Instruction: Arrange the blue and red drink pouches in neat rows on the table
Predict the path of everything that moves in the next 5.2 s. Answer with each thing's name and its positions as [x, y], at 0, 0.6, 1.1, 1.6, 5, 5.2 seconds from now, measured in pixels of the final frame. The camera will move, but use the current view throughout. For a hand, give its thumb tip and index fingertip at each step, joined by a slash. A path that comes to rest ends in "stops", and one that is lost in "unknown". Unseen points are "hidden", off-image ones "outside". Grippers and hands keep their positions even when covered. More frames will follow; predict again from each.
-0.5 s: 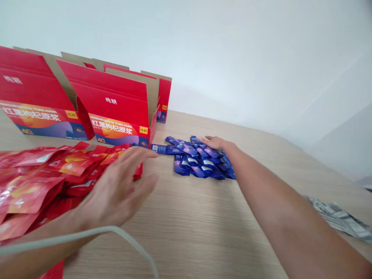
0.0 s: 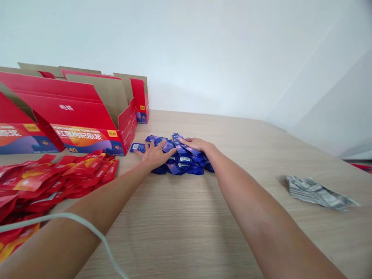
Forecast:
pile of blue drink pouches: [177, 157] [216, 185] [207, 221] [201, 220] stops
blue drink pouch: hidden hidden [291, 207] [264, 193] [236, 198] [238, 201]
blue drink pouch: [155, 139] [155, 139] [155, 139] hidden [183, 160] [183, 160]
left hand: [177, 148]/[164, 141] [210, 177]/[198, 160] [185, 203]/[175, 174] unknown
right hand: [178, 138]/[184, 140] [208, 163]/[208, 156] [213, 180]/[214, 164] [253, 194]/[250, 182] [281, 175]/[284, 176] [246, 198]/[251, 199]

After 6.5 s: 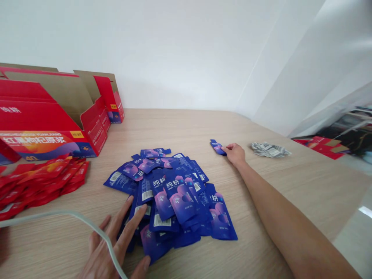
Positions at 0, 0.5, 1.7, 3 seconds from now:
pile of blue drink pouches: [171, 200] [171, 200] [170, 202] [160, 203]
blue drink pouch: [218, 147] [219, 149] [217, 147] [202, 146]
blue drink pouch: hidden [197, 168] [206, 157] [192, 147]
left hand: [137, 243]/[142, 208] [138, 242]/[142, 208] [173, 165]/[181, 162] [196, 155]/[195, 150]
right hand: [222, 147]/[226, 148] [196, 173]/[208, 179] [219, 155]/[215, 148] [203, 158]/[195, 151]

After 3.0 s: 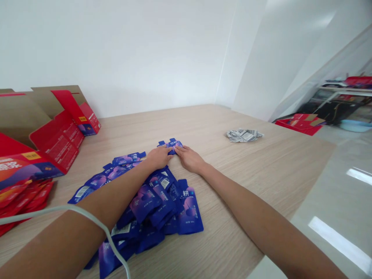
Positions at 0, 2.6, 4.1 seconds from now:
pile of blue drink pouches: [142, 209] [123, 231] [117, 237]
blue drink pouch: [176, 144] [184, 144] [184, 144]
blue drink pouch: [129, 159] [132, 156] [149, 153]
left hand: [172, 155]/[172, 149] [131, 160]/[131, 152] [126, 213]/[133, 190]
right hand: [180, 156]/[172, 150] [185, 143]/[184, 141] [173, 162]/[178, 167]

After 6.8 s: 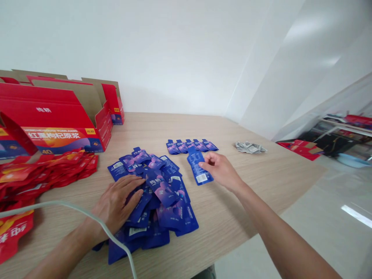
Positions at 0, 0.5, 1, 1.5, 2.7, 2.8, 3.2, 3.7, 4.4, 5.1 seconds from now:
blue drink pouch: [199, 167] [217, 173] [224, 163] [222, 158] [225, 161] stops
blue drink pouch: hidden [184, 186] [184, 186] [184, 186] [185, 184] [186, 182] [211, 159] stops
blue drink pouch: hidden [188, 209] [188, 209] [188, 209] [188, 209] [188, 209] [188, 209] [188, 209] [196, 199] [202, 162]
left hand: [142, 193]/[145, 183] [139, 193]/[144, 182] [140, 197]/[145, 182] [139, 197]/[144, 182] [139, 196]/[144, 182] [139, 196]/[143, 182] [140, 198]/[144, 182] [136, 200]/[143, 183] [140, 196]/[144, 183] [140, 197]/[144, 183]
right hand: [199, 166]/[205, 168] [212, 179]/[217, 177] [221, 166]/[226, 167] [218, 161]/[224, 161] [182, 192]/[187, 185] [185, 192]/[190, 183] [209, 166]/[215, 164] [207, 163]/[215, 163] [189, 213]/[195, 199] [203, 170]/[207, 166]

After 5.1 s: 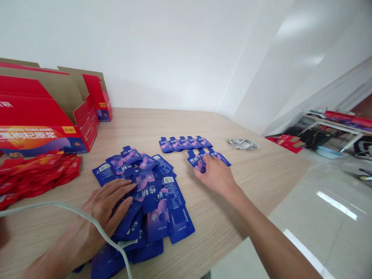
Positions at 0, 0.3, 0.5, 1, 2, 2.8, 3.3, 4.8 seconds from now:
blue drink pouch: [173, 192] [173, 192] [173, 192] [171, 191] [186, 164] [186, 163] [183, 161] [183, 161]
blue drink pouch: hidden hidden hidden [163, 166] [163, 166] [163, 166] [161, 167] [172, 165]
right hand: [198, 169]/[202, 165] [196, 162]/[202, 159] [194, 162]/[201, 160] [167, 195]/[179, 174] [196, 162]/[187, 164] [184, 175]/[180, 167] [159, 175]/[162, 168] [179, 175]/[172, 168]

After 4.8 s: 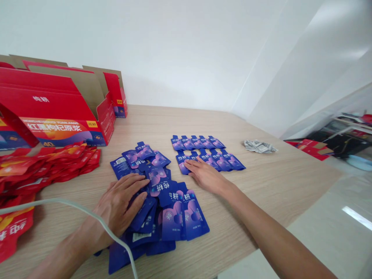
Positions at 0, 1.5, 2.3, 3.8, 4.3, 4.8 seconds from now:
blue drink pouch: [145, 151] [201, 128] [214, 141] [212, 141] hidden hidden
blue drink pouch: [160, 160] [160, 160] [160, 160] [190, 130] [206, 141] [196, 141]
blue drink pouch: [158, 179] [158, 179] [158, 179] [158, 179] [163, 173] [166, 160]
right hand: [190, 173]/[183, 166] [198, 130]/[204, 126] [209, 141]/[216, 138] [188, 134]/[195, 125] [200, 142]/[209, 137] [185, 141]/[192, 134]

